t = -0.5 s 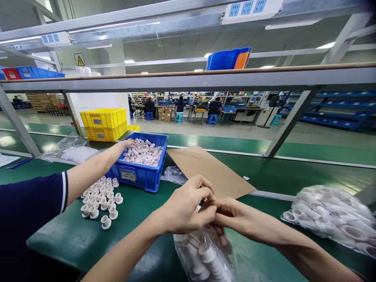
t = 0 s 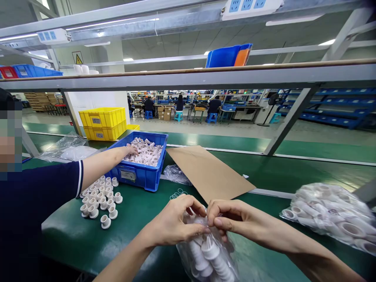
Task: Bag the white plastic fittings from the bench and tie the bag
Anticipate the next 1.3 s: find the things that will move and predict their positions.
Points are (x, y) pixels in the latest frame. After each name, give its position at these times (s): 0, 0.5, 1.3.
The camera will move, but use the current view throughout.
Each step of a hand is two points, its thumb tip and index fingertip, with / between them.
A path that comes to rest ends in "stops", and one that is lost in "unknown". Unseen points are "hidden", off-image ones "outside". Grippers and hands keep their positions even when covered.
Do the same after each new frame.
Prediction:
left hand: (211, 233)/(205, 219) (208, 223)/(206, 225) (207, 215)/(208, 222)
right hand: (213, 219)/(213, 231) (222, 220)/(210, 227) (222, 221)/(224, 232)

